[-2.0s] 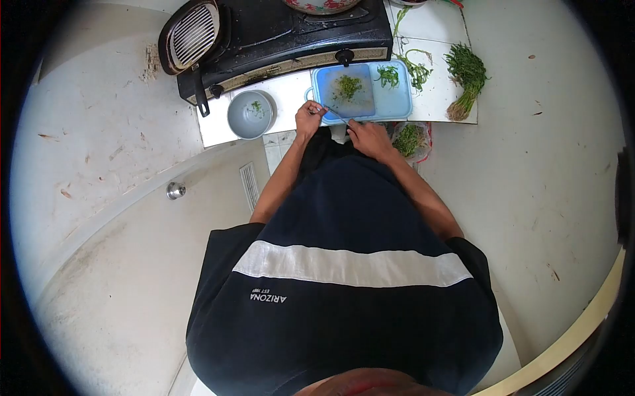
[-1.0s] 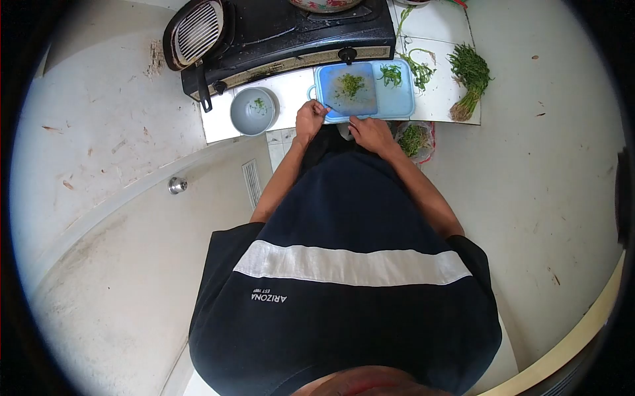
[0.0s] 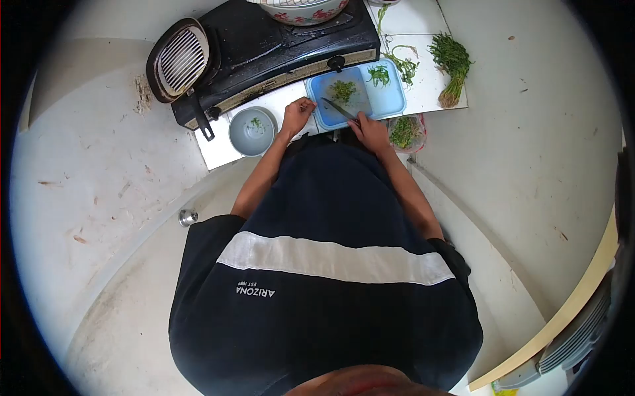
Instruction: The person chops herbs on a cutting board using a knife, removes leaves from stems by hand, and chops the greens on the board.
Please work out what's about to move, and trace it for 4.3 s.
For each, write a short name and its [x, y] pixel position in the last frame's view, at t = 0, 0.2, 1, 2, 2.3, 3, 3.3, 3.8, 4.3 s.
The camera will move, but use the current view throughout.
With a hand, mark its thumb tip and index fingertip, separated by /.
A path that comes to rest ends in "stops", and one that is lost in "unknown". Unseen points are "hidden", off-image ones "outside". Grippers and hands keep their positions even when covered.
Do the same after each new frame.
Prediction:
red-handled kitchen knife: [343, 112] [347, 108] [354, 111] [366, 109] [371, 98] stops
left hand: [312, 104]/[313, 104] [321, 103]/[323, 93] [336, 119]/[355, 101] [345, 115]/[356, 94] [353, 120]/[365, 96] [350, 112]/[347, 81] [359, 123]/[370, 92] [363, 126]/[372, 95] [358, 117]/[358, 84]
right hand: [348, 126]/[359, 122] [354, 121]/[365, 119] [357, 127]/[369, 127] [381, 123]/[382, 114] [380, 116]/[384, 108] [377, 115]/[381, 110] [372, 113]/[376, 107] stops

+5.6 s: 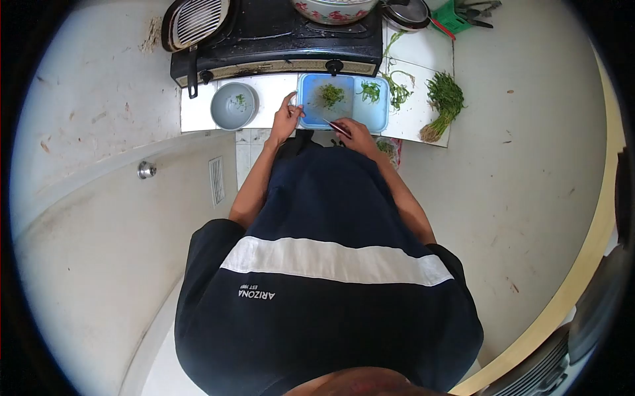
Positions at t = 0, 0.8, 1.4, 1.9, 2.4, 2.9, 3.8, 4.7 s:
red-handled kitchen knife: [328, 123] [375, 121] [383, 155] [386, 154] [389, 143] [389, 143] [391, 149] [398, 91]
left hand: [303, 108]/[297, 92] [335, 103]/[338, 98] [372, 100]/[382, 103] [376, 97]/[379, 94] [376, 94]/[380, 93] [378, 98]/[386, 98] [384, 96]/[384, 94] [370, 105]/[372, 102]
right hand: [340, 133]/[337, 123] [371, 137]/[377, 130] [373, 167]/[379, 164] [376, 164]/[383, 161] [380, 156]/[387, 153] [380, 158]/[385, 154] [382, 162]/[388, 158] [381, 107]/[383, 101]

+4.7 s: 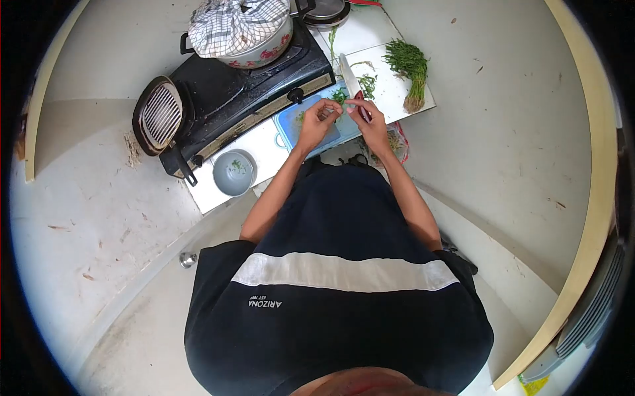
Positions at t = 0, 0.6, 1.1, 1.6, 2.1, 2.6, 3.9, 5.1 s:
red-handled kitchen knife: [354, 87] [341, 87] [344, 91] [352, 89] [353, 91] [352, 93] [351, 102] [309, 102]
small bunch of green herb sprigs: [339, 102] [335, 111] [338, 110] [340, 111] [340, 111] [341, 112] [342, 129] [302, 126]
left hand: [340, 113]/[340, 110] [333, 119]/[332, 113] [335, 116]/[335, 110] [336, 116]/[337, 110] [329, 116]/[330, 110] [333, 118]/[334, 112] [339, 130]/[341, 127] [293, 134]/[293, 125]
right hand: [349, 110]/[347, 104] [338, 111]/[337, 108] [341, 114]/[340, 110] [343, 117]/[344, 110] [347, 116]/[347, 113] [345, 117]/[346, 114] [350, 128]/[348, 121] [306, 128]/[303, 119]

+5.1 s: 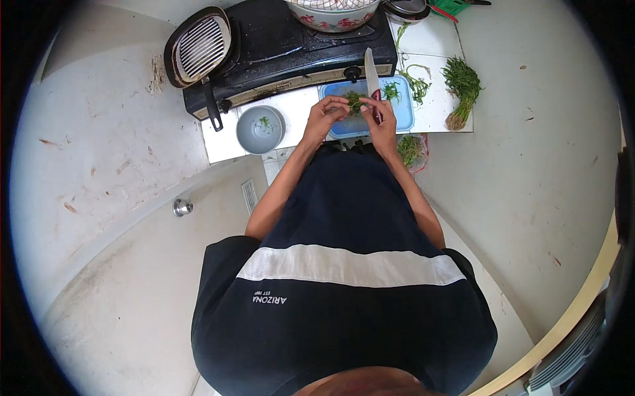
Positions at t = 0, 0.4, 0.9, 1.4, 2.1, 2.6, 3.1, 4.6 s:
red-handled kitchen knife: [374, 85] [379, 89] [381, 90] [382, 95] [408, 102] [396, 93] [383, 91] [362, 127]
small bunch of green herb sprigs: [354, 106] [357, 108] [363, 112] [364, 118] [388, 125] [376, 113] [367, 114] [340, 112]
left hand: [345, 111]/[347, 102] [349, 112]/[353, 108] [361, 115]/[362, 111] [360, 120]/[363, 117] [386, 122]/[389, 125] [376, 115]/[376, 116] [365, 114]/[366, 114] [339, 115]/[340, 112]
right hand: [362, 109]/[362, 100] [362, 113]/[366, 103] [364, 114]/[367, 109] [369, 119]/[371, 117] [394, 126]/[397, 122] [379, 116]/[383, 112] [371, 115]/[373, 110] [376, 145]/[371, 131]

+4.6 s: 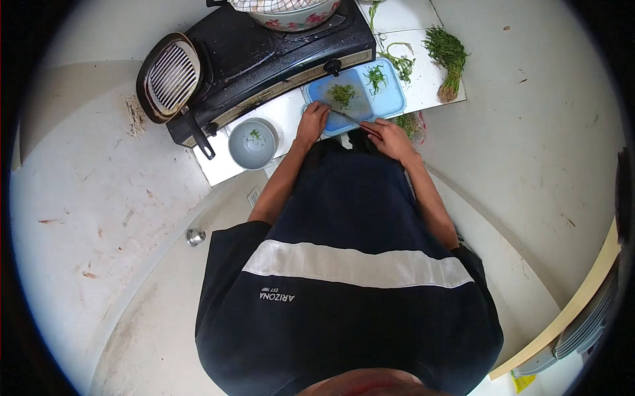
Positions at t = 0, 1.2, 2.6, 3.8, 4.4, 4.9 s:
right hand: [372, 136]/[364, 123] [361, 131]/[360, 119] [349, 132]/[358, 127] [349, 132]/[358, 130] [344, 130]/[353, 128] [345, 128]/[355, 125]

